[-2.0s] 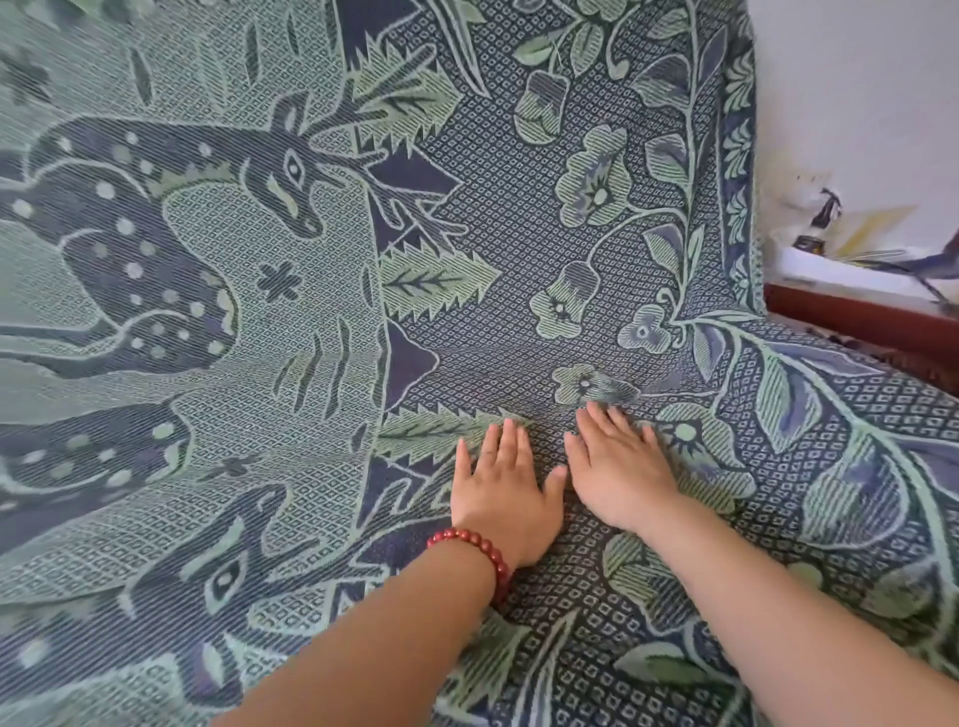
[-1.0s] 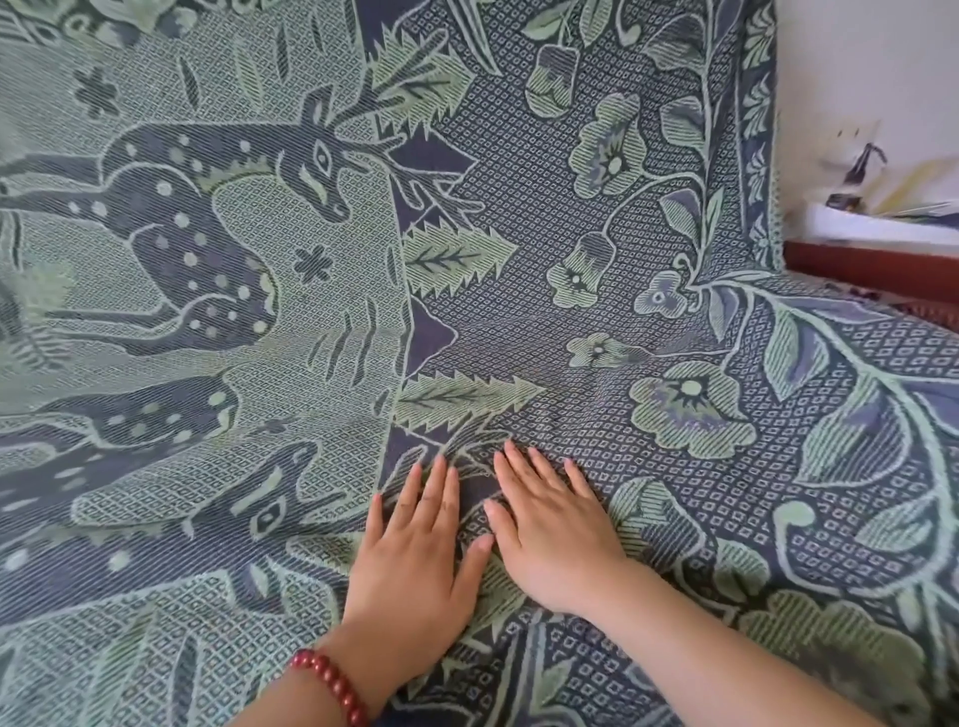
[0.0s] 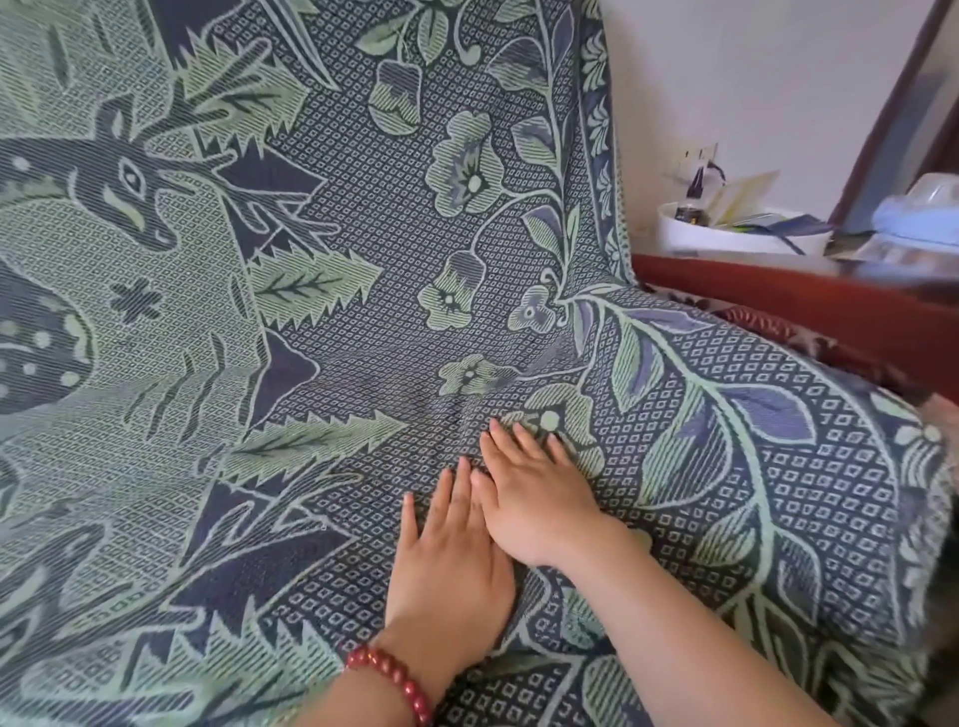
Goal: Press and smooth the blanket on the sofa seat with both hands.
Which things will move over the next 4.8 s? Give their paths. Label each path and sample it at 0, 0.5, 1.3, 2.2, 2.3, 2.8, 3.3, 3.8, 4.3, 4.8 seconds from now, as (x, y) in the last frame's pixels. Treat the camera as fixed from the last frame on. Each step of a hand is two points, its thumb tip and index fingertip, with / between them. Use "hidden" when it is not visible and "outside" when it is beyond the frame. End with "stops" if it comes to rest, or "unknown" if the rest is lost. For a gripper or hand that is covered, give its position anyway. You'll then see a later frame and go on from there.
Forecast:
green and navy deer-patterned blanket: (127, 435) (161, 424) (139, 430) (28, 456) (2, 463) outside outside outside outside outside
left hand: (500, 515)/(482, 453) (563, 431)/(547, 374) (550, 493)/(526, 426) (231, 642)/(196, 550) (221, 675)/(198, 565) outside outside outside outside outside
right hand: (476, 465)/(482, 421) (542, 400)/(545, 370) (518, 454)/(507, 411) (263, 605)/(297, 513) (257, 616)/(304, 515) outside outside outside outside outside

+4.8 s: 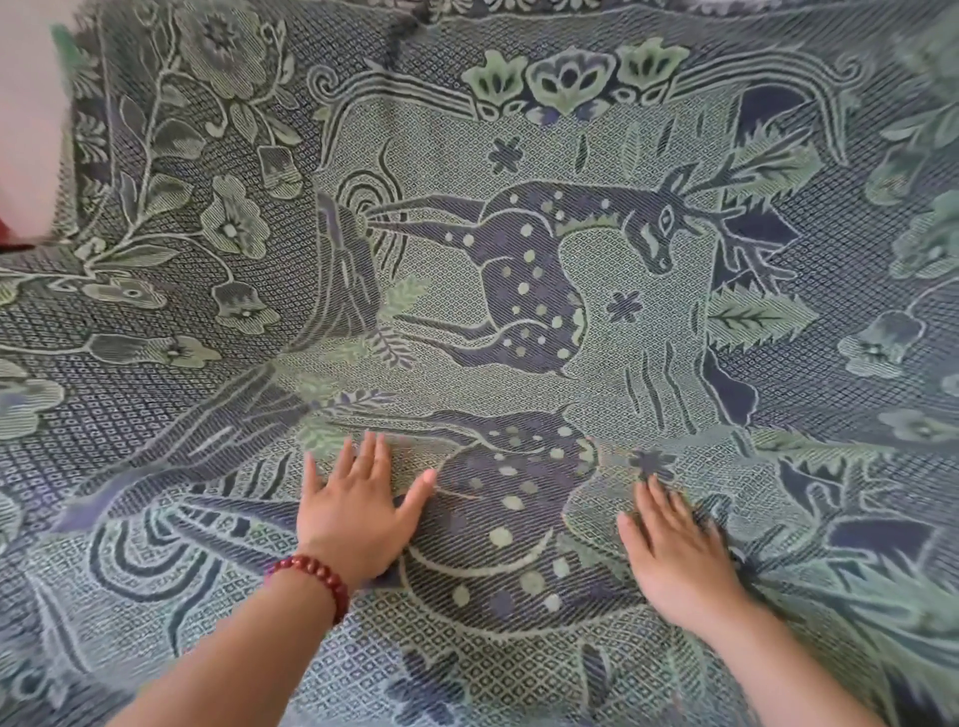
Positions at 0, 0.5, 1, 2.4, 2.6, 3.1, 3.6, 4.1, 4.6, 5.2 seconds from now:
green and navy deer-patterned blanket: (629, 408) (608, 403) (547, 408) (598, 423) (653, 428) (716, 440) (728, 457) (715, 449) (835, 471) (870, 469)
left hand: (433, 474)/(385, 426) (374, 460)/(333, 423) (265, 471)/(240, 432) (505, 573)/(525, 494) (638, 631)/(593, 516) (646, 686)/(640, 635) outside outside outside outside
right hand: (615, 508)/(640, 467) (438, 473)/(458, 429) (256, 532)/(292, 463) (485, 612)/(491, 521) (608, 633)/(604, 543) (739, 680)/(710, 639) outside outside outside outside

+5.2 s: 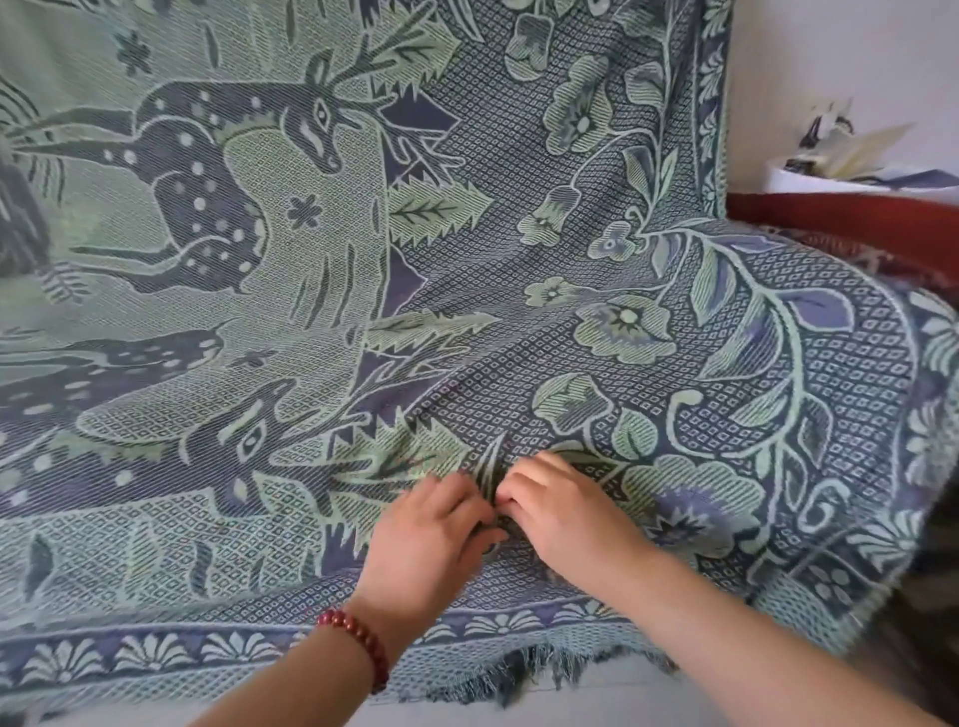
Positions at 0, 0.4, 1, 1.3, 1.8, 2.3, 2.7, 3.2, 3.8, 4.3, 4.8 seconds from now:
green and navy deer-patterned blanket: (285, 315) (283, 322) (301, 327) (319, 322) (326, 326) (327, 327) (342, 324) (330, 324) (280, 317) (259, 315) (237, 303)
left hand: (500, 526)/(484, 525) (547, 553)/(523, 528) (607, 543)/(587, 514) (652, 497)/(635, 442) (708, 533)/(704, 544) (755, 544)/(714, 497) (770, 522)/(723, 504) (766, 521)/(747, 508) (535, 475)/(516, 440) (383, 395)/(374, 339) (348, 423)/(346, 361)
right hand: (506, 503)/(501, 504) (525, 517)/(524, 495) (593, 521)/(583, 477) (662, 502)/(648, 441) (745, 496)/(735, 507) (767, 449)/(777, 408) (775, 438)/(768, 396) (778, 438)/(785, 395) (614, 440)/(595, 385) (391, 394)/(394, 348) (359, 398)/(385, 357)

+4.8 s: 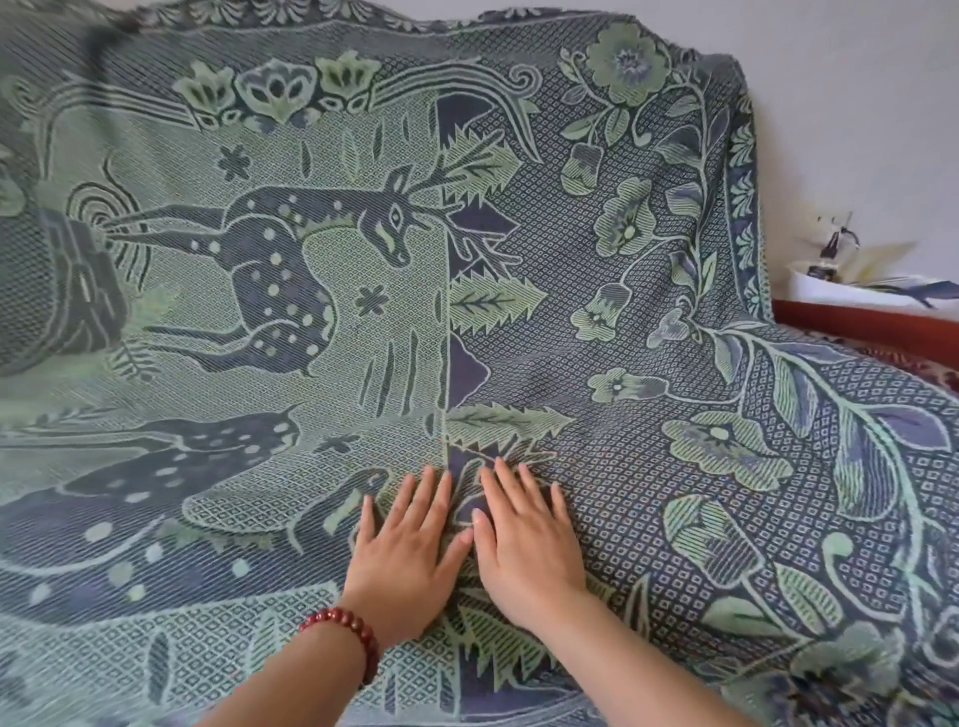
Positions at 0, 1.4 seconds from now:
green and navy deer-patterned blanket: (357, 402) (335, 405)
left hand: (469, 528)/(449, 458) (325, 483)/(309, 421)
right hand: (474, 501)/(482, 454) (376, 464)/(389, 421)

